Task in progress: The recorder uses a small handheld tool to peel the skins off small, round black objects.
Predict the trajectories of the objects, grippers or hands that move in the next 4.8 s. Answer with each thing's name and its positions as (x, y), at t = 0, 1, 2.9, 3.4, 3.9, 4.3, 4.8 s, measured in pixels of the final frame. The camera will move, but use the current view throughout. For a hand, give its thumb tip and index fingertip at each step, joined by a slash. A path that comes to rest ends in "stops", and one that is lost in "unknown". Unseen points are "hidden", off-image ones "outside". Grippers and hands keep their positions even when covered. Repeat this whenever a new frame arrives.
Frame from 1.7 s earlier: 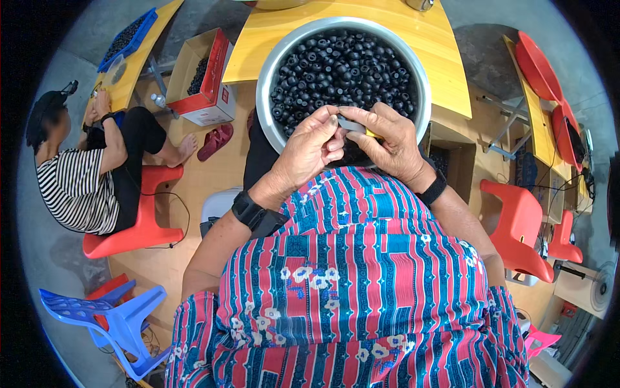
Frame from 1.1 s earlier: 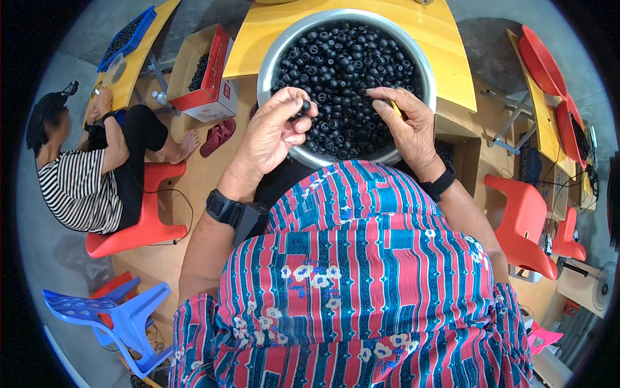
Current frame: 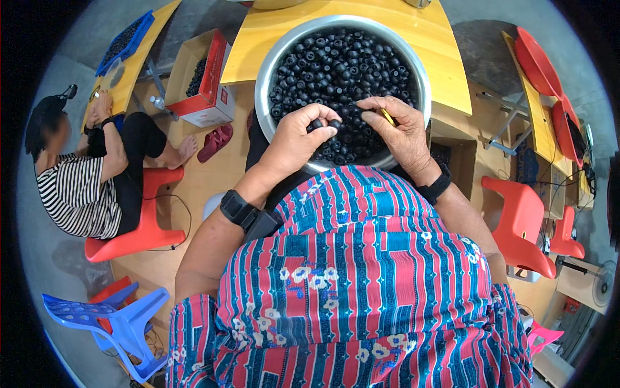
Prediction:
small knife with yellow handle: (381, 112) (358, 118) (356, 128) stops
right hand: (367, 116)/(361, 105) (365, 126)/(363, 116) (355, 138)/(358, 125) stops

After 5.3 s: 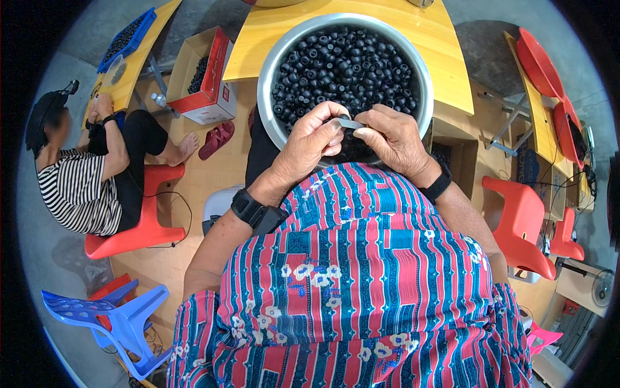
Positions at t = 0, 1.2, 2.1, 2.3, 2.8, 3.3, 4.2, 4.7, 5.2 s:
small knife with yellow handle: (360, 125) (360, 129) (376, 111) (376, 112) (377, 111) (372, 122) (374, 124) (373, 121) (373, 118)
small round black fruit: hidden hidden hidden (318, 101) (318, 102) (356, 124) (354, 130) (353, 128) (353, 124)
left hand: (339, 119)/(349, 120) (337, 119)/(346, 114) (315, 106)/(320, 93) (316, 107)/(319, 93) (326, 107)/(324, 96) (346, 120)/(352, 125) (340, 118)/(356, 126) stops
right hand: (357, 134)/(360, 124) (357, 136)/(344, 112) (365, 119)/(364, 100) (364, 119)/(363, 101) (363, 118)/(364, 100) (359, 133)/(359, 117) (358, 135)/(352, 121) (354, 140)/(355, 120) (358, 132)/(357, 115)

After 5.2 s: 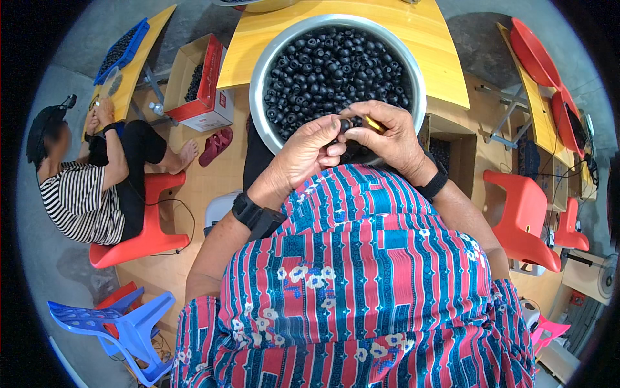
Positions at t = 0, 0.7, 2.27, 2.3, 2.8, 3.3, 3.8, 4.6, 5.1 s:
small knife with yellow handle: (364, 118) (352, 127) (353, 130) (353, 130) (351, 131) (371, 109) (376, 105) (377, 105) (364, 118)
small round black fruit: (345, 125) (336, 121) (333, 117) (333, 117) (332, 117) (313, 114) hidden hidden hidden
left hand: (333, 119)/(349, 122) (330, 117)/(340, 120) (324, 113)/(338, 114) (324, 114)/(338, 114) (323, 114)/(337, 114) (301, 102)/(320, 105) (313, 120)/(321, 114) (315, 143)/(317, 130) (337, 124)/(343, 123)
right hand: (350, 133)/(348, 116) (350, 137)/(355, 127) (350, 137)/(338, 109) (350, 137)/(337, 109) (351, 139)/(336, 112) (356, 121)/(356, 96) (361, 110)/(360, 91) (362, 111)/(359, 93) (350, 133)/(345, 113)

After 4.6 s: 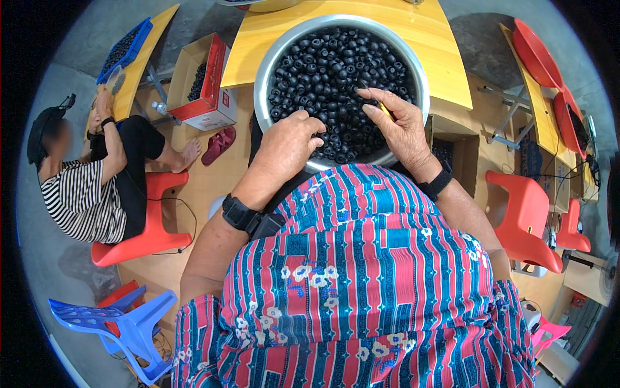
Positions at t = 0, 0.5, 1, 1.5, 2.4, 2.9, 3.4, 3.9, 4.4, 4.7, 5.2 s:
small knife with yellow handle: (381, 105) (368, 118) (370, 120) (359, 126) (358, 126) (356, 130) (357, 128) (359, 116) (357, 129) stops
left hand: (319, 143)/(321, 130) (341, 124)/(347, 122) (344, 124)/(355, 122) (335, 118)/(345, 121) (337, 121)/(349, 123) unknown
right hand: (366, 111)/(363, 93) (354, 133)/(349, 112) (353, 136)/(354, 117) (356, 136)/(358, 126) (355, 137)/(360, 125) (353, 140)/(359, 128) (355, 138)/(359, 126) (360, 127)/(363, 119) (354, 140)/(356, 131) stops

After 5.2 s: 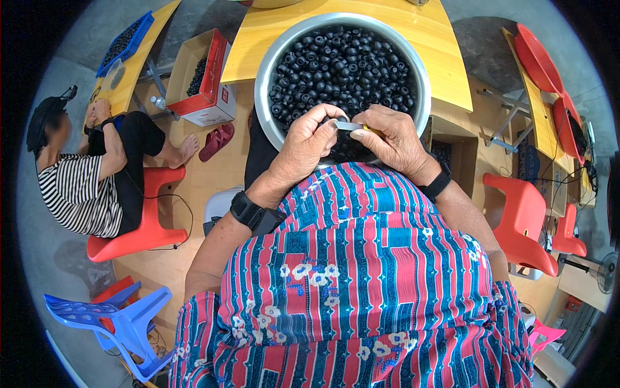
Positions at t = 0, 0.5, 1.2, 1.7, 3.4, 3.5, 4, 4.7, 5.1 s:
small knife with yellow handle: (357, 126) (367, 119) (370, 108) hidden (382, 103) (382, 102) (376, 113) (375, 116) (360, 123)
small round black fruit: (342, 121) (344, 122) (334, 105) hidden hidden hidden hidden hidden hidden
left hand: (336, 121)/(346, 120) (336, 120)/(346, 122) (325, 102)/(336, 104) (499, 106)/(488, 108) (335, 118)/(340, 100) (334, 118)/(337, 101) (346, 122)/(350, 111) (345, 123)/(353, 118) (338, 116)/(341, 111)
right hand: (354, 137)/(357, 126) (354, 133)/(353, 111) (359, 112)/(361, 103) (349, 112)/(353, 101) (368, 112)/(366, 101) (368, 112)/(365, 100) (361, 123)/(358, 103) (359, 129)/(357, 110) (358, 131)/(356, 121)

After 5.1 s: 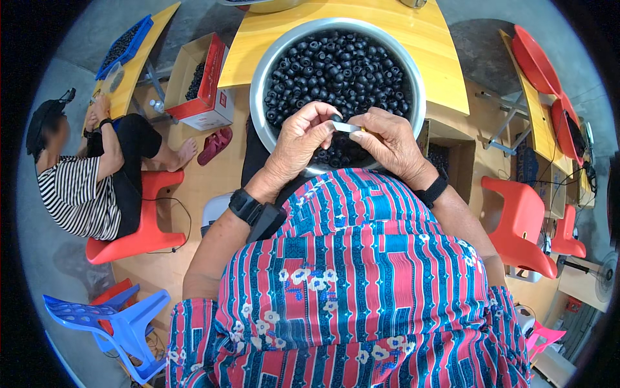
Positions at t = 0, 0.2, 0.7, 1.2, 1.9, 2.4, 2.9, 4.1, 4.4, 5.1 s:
small knife with yellow handle: (356, 129) (354, 130) (356, 128) (352, 128) (357, 129) (356, 131) hidden (362, 134) (373, 125) (391, 108)
small round black fruit: (335, 120) (336, 121) (337, 123) (337, 127) (340, 123) (341, 125) (341, 125) (341, 125) (323, 113) hidden
left hand: (334, 122)/(337, 117) (334, 123)/(338, 119) (334, 125)/(341, 120) (335, 126)/(341, 123) (334, 124)/(342, 122) (337, 125)/(345, 126) (336, 127)/(346, 127) (333, 121)/(343, 122) (314, 115)/(325, 112) (324, 151)/(323, 136)

